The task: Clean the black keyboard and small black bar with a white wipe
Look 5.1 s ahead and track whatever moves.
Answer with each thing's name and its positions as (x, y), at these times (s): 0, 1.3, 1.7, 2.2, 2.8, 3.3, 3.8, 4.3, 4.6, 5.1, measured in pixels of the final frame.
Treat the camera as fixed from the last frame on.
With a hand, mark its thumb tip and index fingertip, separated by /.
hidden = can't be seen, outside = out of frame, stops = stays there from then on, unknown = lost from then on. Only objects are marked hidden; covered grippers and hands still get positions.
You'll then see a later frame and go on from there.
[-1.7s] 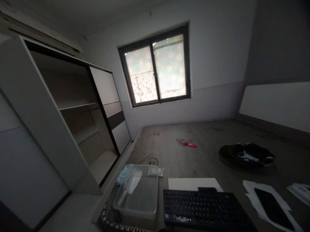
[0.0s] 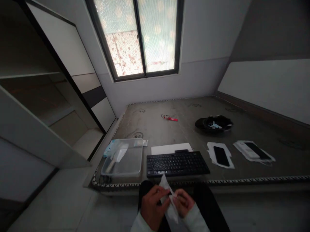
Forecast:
white wipe: (168, 197) (171, 202) (169, 207) (169, 206) (170, 208) (170, 208) (170, 209) stops
small black keycap: (170, 194) (150, 185) (156, 176) (158, 173) (157, 173) (157, 173) hidden hidden hidden hidden
left hand: (168, 199)/(170, 192) (156, 183)/(155, 180) (156, 176)/(156, 175) (158, 172)/(157, 172) (158, 171)/(156, 172) (158, 171)/(156, 172) (157, 171)/(156, 169) (158, 172)/(155, 170) (158, 171)/(156, 172) (155, 168)/(153, 170)
right hand: (173, 197)/(174, 199) (178, 199)/(176, 202) (175, 203)/(173, 206) (177, 204)/(175, 207) (177, 205)/(175, 209) (176, 204)/(175, 209) (176, 204)/(175, 210) stops

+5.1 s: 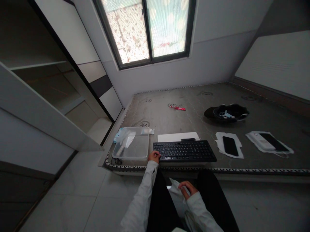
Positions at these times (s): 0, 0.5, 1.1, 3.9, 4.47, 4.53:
white wipe: (175, 189) (178, 188) (177, 186) (202, 166) (199, 173) (200, 176)
small black bar (space bar key): hidden hidden hidden (176, 131) (179, 144) (179, 146)
left hand: (161, 154)/(159, 155) (178, 186)/(177, 187) (175, 183)/(175, 183) (173, 133)/(173, 131) (191, 183)/(195, 183) (193, 188)/(196, 188)
right hand: (182, 186)/(180, 190) (183, 182)/(181, 181) (182, 182)/(182, 184) (209, 168)/(206, 168) (206, 193)/(193, 181) (209, 198)/(195, 185)

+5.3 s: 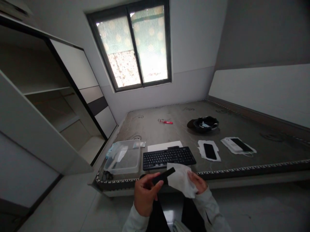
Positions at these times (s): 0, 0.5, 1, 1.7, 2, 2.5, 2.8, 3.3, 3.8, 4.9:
white wipe: (182, 179) (170, 183) (161, 177) (161, 175) (167, 170) (161, 175) (162, 175) (169, 174) (168, 178) (168, 177)
small black bar (space bar key): (163, 175) (163, 183) (161, 192) (158, 180) (162, 179) (159, 182) (158, 180) stops
left hand: (163, 180)/(160, 174) (166, 187)/(165, 183) (165, 191)/(167, 185) (166, 185)/(164, 181) (167, 181)/(162, 176) (166, 184)/(165, 181) (162, 179)/(160, 178) (159, 179)/(156, 179) (162, 182)/(160, 182) (160, 181)/(156, 181)
right hand: (190, 172)/(184, 170) (171, 178)/(169, 175) (166, 185)/(161, 177) (165, 175)/(165, 176) (170, 168)/(170, 170) (165, 180)/(162, 176) (166, 182)/(163, 177) (170, 173)/(168, 173) (166, 178)/(166, 177) (171, 175)/(169, 175)

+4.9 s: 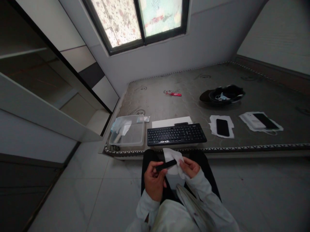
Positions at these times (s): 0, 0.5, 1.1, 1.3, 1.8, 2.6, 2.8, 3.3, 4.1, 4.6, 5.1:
white wipe: (174, 161) (178, 159) (174, 166) (174, 160) (173, 160) (170, 169) (172, 172) (179, 162) (177, 176) (176, 176) (184, 175)
small black bar (space bar key): (166, 166) (167, 167) (169, 173) (171, 170) (172, 161) (164, 164) (165, 163) (179, 177) (164, 159) (171, 163) (171, 168)
left hand: (165, 167)/(160, 165) (167, 170)/(164, 170) (174, 175)/(169, 175) (174, 175)/(168, 178) (170, 166)/(168, 169) (168, 166)/(160, 162) (167, 165)/(159, 162) (181, 178)/(175, 168) (163, 162)/(161, 156) (161, 164)/(165, 159) (163, 170)/(160, 168)
right hand: (180, 162)/(176, 158) (182, 162)/(179, 161) (176, 167)/(175, 165) (180, 161)/(180, 160) (182, 161)/(175, 161) (173, 170)/(169, 164) (175, 169)/(171, 166) (176, 162)/(176, 156) (183, 174)/(175, 169) (178, 165)/(178, 161) (180, 168)/(180, 167)

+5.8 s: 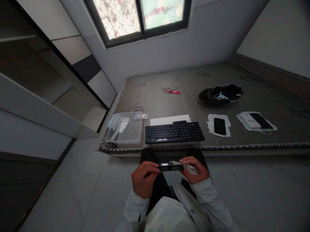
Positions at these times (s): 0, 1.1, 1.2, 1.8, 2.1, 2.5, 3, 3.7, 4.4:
white wipe: (186, 169) (174, 141) (175, 141) (173, 140) hidden hidden hidden hidden hidden
small black bar (space bar key): (171, 168) (163, 141) stops
left hand: (157, 170)/(158, 173) (158, 140)/(157, 140) (159, 140)/(157, 140) (158, 140)/(156, 140) (158, 140)/(156, 140) (159, 140)/(156, 141) (158, 140)/(155, 141) (161, 139)/(158, 140) (161, 139)/(158, 140)
right hand: (181, 167)/(183, 165) (170, 140)/(170, 143) (170, 140)/(170, 142) (169, 139)/(170, 142) stops

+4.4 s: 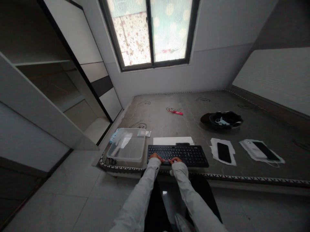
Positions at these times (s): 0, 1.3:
left hand: (164, 160)/(161, 161) (173, 188)/(171, 189)
right hand: (171, 160)/(172, 162) (182, 190)/(183, 184)

